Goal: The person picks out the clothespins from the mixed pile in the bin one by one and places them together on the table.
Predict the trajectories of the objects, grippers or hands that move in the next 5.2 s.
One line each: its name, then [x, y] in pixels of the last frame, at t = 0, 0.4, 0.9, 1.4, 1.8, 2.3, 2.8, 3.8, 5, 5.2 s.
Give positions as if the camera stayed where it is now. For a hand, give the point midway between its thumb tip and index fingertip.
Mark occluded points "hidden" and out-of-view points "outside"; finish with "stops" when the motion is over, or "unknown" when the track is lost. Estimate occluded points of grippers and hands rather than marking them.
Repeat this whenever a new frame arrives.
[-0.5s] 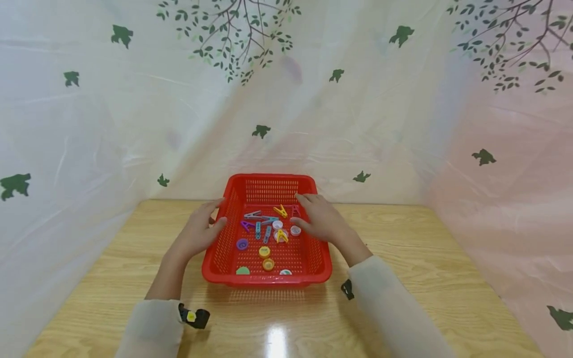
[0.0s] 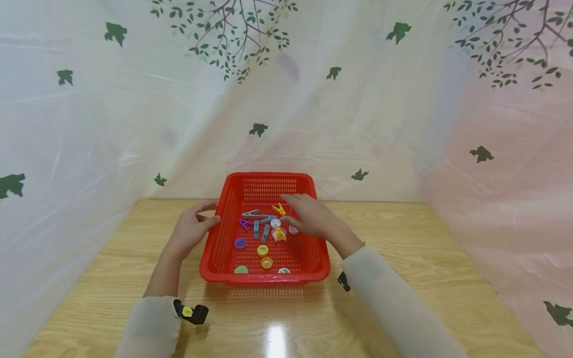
yellow clothespin: [279, 235] [279, 235] [279, 235] [279, 235] [277, 231] [277, 232] [278, 233] [279, 229] [287, 203] [294, 199]
right hand: [282, 210] [275, 217] [275, 223] [273, 227] [274, 233] [273, 239] [275, 241] [272, 236] [289, 206] [294, 203]

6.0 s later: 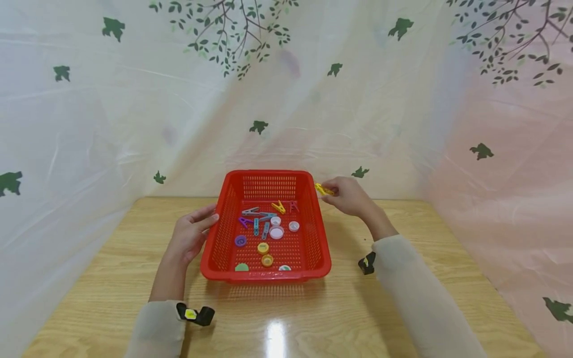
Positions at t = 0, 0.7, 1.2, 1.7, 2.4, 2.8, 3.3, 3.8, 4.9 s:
yellow clothespin: [322, 189] [351, 195] [363, 200] [373, 207] [386, 215] [396, 215] [401, 215] stops
right hand: [322, 194] [350, 198] [361, 202] unknown

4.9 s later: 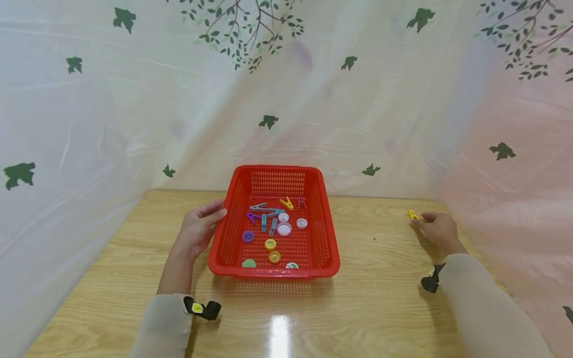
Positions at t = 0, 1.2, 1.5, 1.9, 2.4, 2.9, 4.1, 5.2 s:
right hand: [417, 218] [399, 187] [388, 179] [368, 170] [343, 163] [318, 161] [270, 175] [264, 200]

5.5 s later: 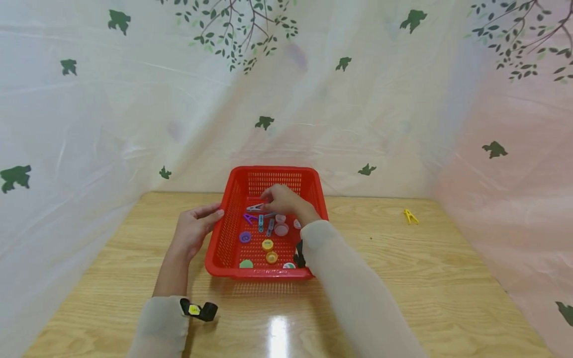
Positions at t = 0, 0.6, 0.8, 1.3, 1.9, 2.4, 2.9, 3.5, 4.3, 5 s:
right hand: [261, 205] [258, 215] [259, 217] [258, 220] [260, 222] [262, 217] [261, 216] [261, 220] stops

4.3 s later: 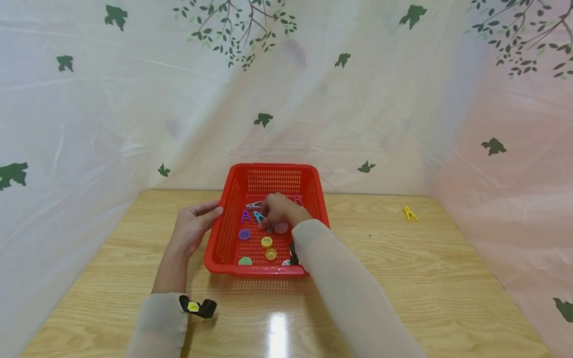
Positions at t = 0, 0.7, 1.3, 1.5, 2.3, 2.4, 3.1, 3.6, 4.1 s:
turquoise clothespin: [260, 217] [256, 217] [257, 216] [256, 214] [249, 203] [248, 201] [247, 193] [250, 186] [258, 178]
right hand: [260, 222] [260, 220] [260, 219] [259, 217] [253, 207] [252, 206] [253, 198] [256, 192] [263, 183]

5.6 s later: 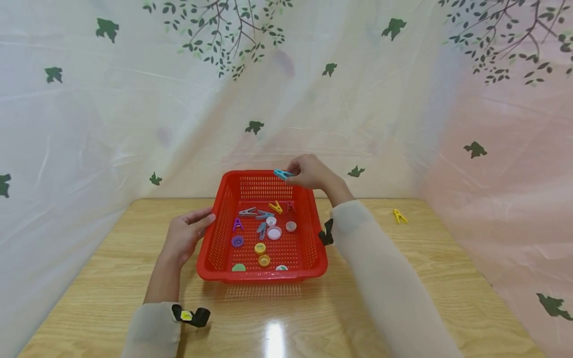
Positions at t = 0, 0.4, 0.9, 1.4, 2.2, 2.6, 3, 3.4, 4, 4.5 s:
turquoise clothespin: [283, 174] [294, 176] [309, 179] [323, 184] [345, 200] [353, 208] [364, 214] [376, 216] [380, 218] [383, 220]
right hand: [287, 179] [298, 180] [313, 184] [328, 189] [348, 204] [357, 213] [367, 217] [378, 219] [383, 223] [386, 225]

